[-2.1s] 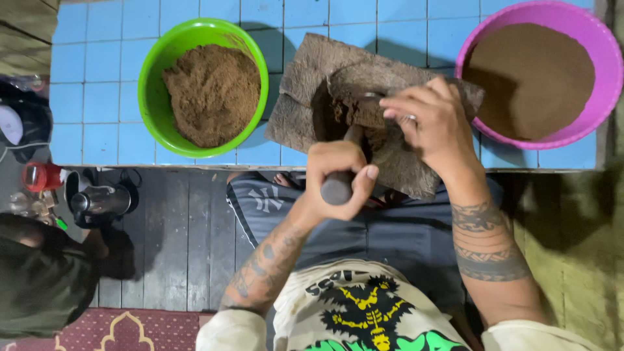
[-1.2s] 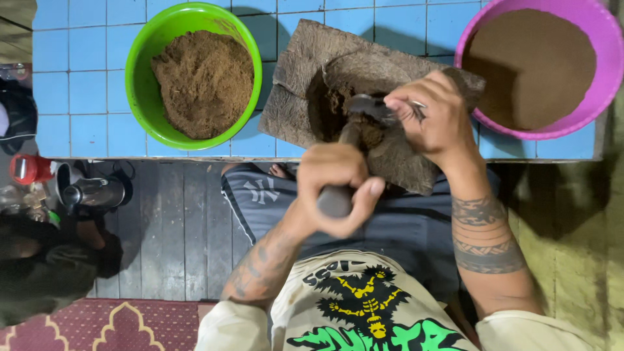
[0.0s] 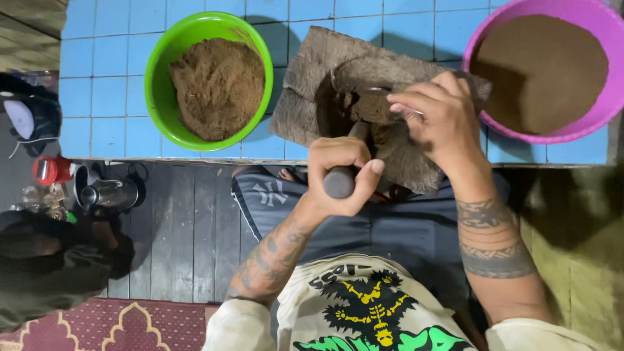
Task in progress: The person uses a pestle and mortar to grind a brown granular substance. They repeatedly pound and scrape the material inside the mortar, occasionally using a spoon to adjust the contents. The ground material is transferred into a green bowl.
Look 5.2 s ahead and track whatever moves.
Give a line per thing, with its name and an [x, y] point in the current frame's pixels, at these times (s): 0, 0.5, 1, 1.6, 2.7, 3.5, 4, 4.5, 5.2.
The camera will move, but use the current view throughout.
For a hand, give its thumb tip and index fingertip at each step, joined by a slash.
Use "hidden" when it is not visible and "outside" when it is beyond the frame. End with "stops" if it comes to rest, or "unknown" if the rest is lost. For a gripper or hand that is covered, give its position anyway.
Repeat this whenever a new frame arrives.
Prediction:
metal spoon: [389, 100] [393, 101] [390, 102] [388, 113] [390, 104] [386, 108] [388, 115] [386, 119] [390, 107]
left hand: [380, 160]/[359, 183] [383, 163]/[359, 184] [375, 154]/[355, 179] [378, 170]/[359, 200] [394, 187]/[358, 205] [389, 174]/[358, 192] [386, 174]/[356, 198] [386, 173]/[352, 199] [385, 181]/[355, 201]
right hand: [396, 106]/[394, 106] [393, 100]/[398, 98] [391, 114]/[388, 99] [389, 110]/[392, 119] [397, 106]/[392, 103] [391, 112]/[385, 113] [390, 116]/[392, 121] [391, 124]/[386, 123] [399, 104]/[393, 104]

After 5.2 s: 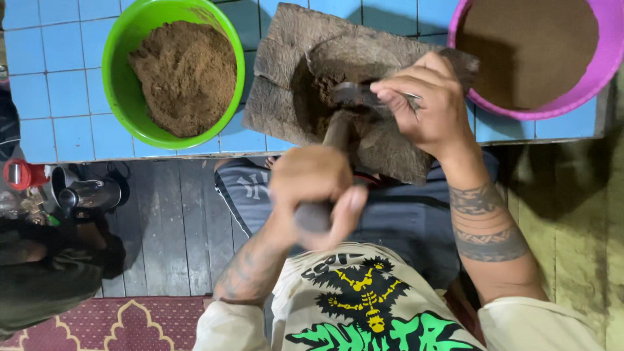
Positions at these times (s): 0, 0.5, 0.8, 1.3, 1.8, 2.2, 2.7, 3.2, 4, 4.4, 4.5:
dark wooden pestle: [330, 158] [332, 157] [326, 157] [320, 163] [337, 157] [321, 157] [329, 160] [332, 157] [333, 140] [327, 154] [332, 144]
metal spoon: [371, 94] [367, 94] [368, 105] [364, 104] [363, 110] [363, 99] [366, 101] [363, 106] [371, 88] stops
left hand: [363, 188]/[333, 209] [363, 179]/[331, 203] [353, 179]/[322, 204] [349, 186]/[326, 221] [377, 181]/[349, 211] [349, 171]/[322, 198] [365, 183]/[337, 206] [365, 178]/[336, 202] [362, 148]/[339, 172] [360, 182]/[334, 202] [364, 157]/[338, 176]
right hand: [379, 90]/[373, 89] [375, 97]/[369, 90] [369, 106]/[376, 111] [367, 104]/[373, 115] [369, 108]/[364, 114] [364, 108]/[363, 103] [370, 103]/[372, 105] [366, 117]/[363, 110] [377, 89]/[374, 77] [376, 93]/[374, 88] [376, 90]/[376, 80]

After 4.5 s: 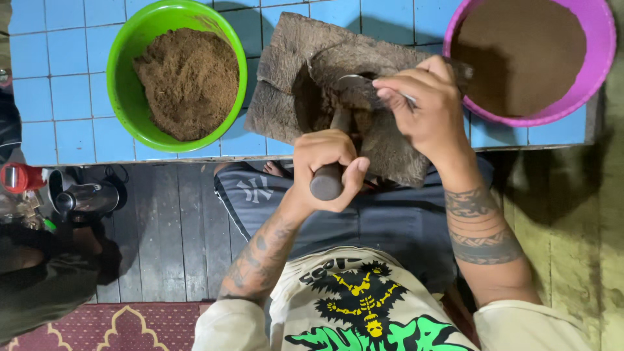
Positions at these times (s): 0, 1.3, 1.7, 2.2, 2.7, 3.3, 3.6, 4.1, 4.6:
dark wooden pestle: [335, 144] [332, 164] [323, 149] [327, 152] [321, 159] [320, 172] [328, 143] stops
metal spoon: [372, 91] [368, 116] [364, 105] [363, 110] [365, 114] [370, 114] [372, 89] [361, 101] [361, 101]
left hand: [366, 157]/[341, 176] [363, 197]/[334, 217] [349, 161]/[329, 196] [357, 172]/[328, 199] [343, 175]/[317, 205] [355, 210]/[325, 226] [360, 150]/[333, 177] [365, 162]/[339, 185] [361, 160]/[336, 180]
right hand: [377, 94]/[376, 84] [368, 117]/[364, 119] [373, 107]/[373, 112] [372, 114]/[366, 117] [373, 120]/[369, 117] [367, 106]/[378, 114] [369, 96]/[371, 87] [363, 113]/[360, 102] [361, 113]/[356, 101]

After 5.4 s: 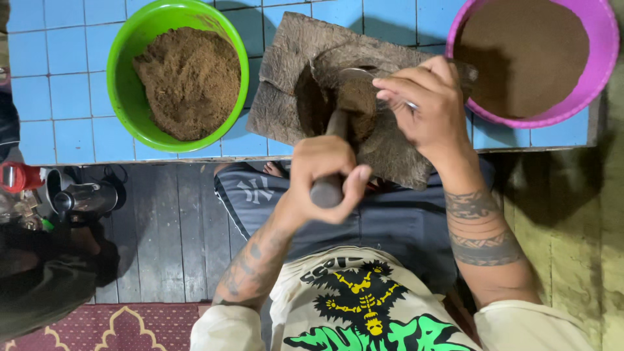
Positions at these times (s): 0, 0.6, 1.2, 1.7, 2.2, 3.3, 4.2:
dark wooden pestle: [333, 148] [341, 146] [336, 153] [330, 155] [342, 154] [340, 163] [355, 148]
metal spoon: [374, 86] [377, 90] [369, 110] [369, 105] [368, 105] [377, 116] [363, 89]
left hand: [367, 173]/[341, 195] [369, 163]/[345, 185] [375, 174]/[349, 206] [362, 172]/[333, 199] [375, 172]/[344, 197] [374, 192]/[332, 217] [402, 168]/[378, 187]
right hand: [377, 93]/[376, 82] [375, 96]/[379, 83] [378, 106]/[379, 110] [373, 119]/[371, 112] [372, 109]/[373, 113] [375, 109]/[375, 113] [365, 92]/[367, 92]

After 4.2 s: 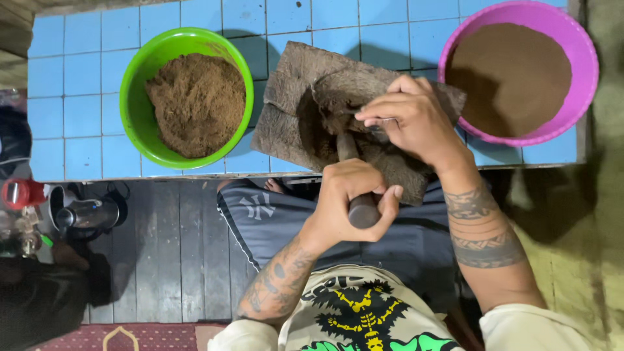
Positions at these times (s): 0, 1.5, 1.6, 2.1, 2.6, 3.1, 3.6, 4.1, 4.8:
dark wooden pestle: [354, 171] [347, 173] [348, 173] [346, 173] [343, 175] [343, 174] [348, 174] [345, 196] [340, 186]
metal spoon: [361, 115] [364, 105] [367, 106] [358, 120] [349, 122] [350, 129] [367, 106] [369, 126] [373, 110]
left hand: [397, 189]/[375, 206] [391, 189]/[371, 208] [392, 189]/[374, 207] [392, 191]/[372, 207] [385, 194]/[368, 213] [384, 193]/[367, 210] [390, 192]/[371, 209] [382, 244]/[356, 262] [362, 213]/[336, 237]
right hand: [363, 118]/[364, 118] [373, 105]/[369, 105] [370, 108]/[370, 106] [360, 122]/[360, 120] [355, 130]/[353, 126] [356, 134]/[353, 132] [367, 112]/[369, 112] [369, 114]/[373, 122] [371, 108]/[372, 104]

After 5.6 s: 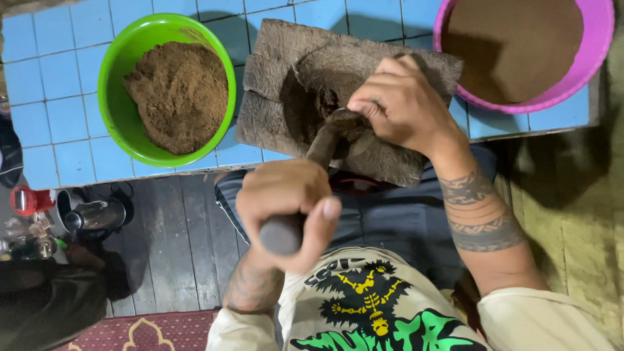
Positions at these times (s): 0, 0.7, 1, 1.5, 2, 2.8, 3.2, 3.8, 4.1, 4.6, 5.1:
dark wooden pestle: [310, 174] [313, 165] [311, 177] [305, 164] [317, 176] [297, 167] [303, 170] [316, 198] [321, 171] [303, 164] [297, 186]
metal spoon: [353, 113] [348, 88] [349, 111] [354, 104] [358, 100] [348, 104] [346, 114] [343, 112] [353, 97] [361, 103] [351, 114]
left hand: [336, 198]/[308, 227] [354, 179]/[327, 200] [350, 204]/[321, 228] [328, 184]/[304, 213] [358, 217]/[330, 237] [315, 172]/[293, 204] [333, 182]/[315, 221] [377, 247]/[340, 261] [363, 187]/[330, 215] [319, 159]/[290, 195] [330, 201]/[296, 224]
right hand: [350, 103]/[353, 109] [349, 96]/[345, 88] [347, 107]/[349, 110] [354, 100]/[358, 98] [360, 91]/[363, 97] [351, 108]/[353, 107] [345, 106]/[352, 115] [344, 109]/[342, 111] [351, 97]/[354, 96] [380, 100]/[365, 95] [358, 104]/[359, 109]

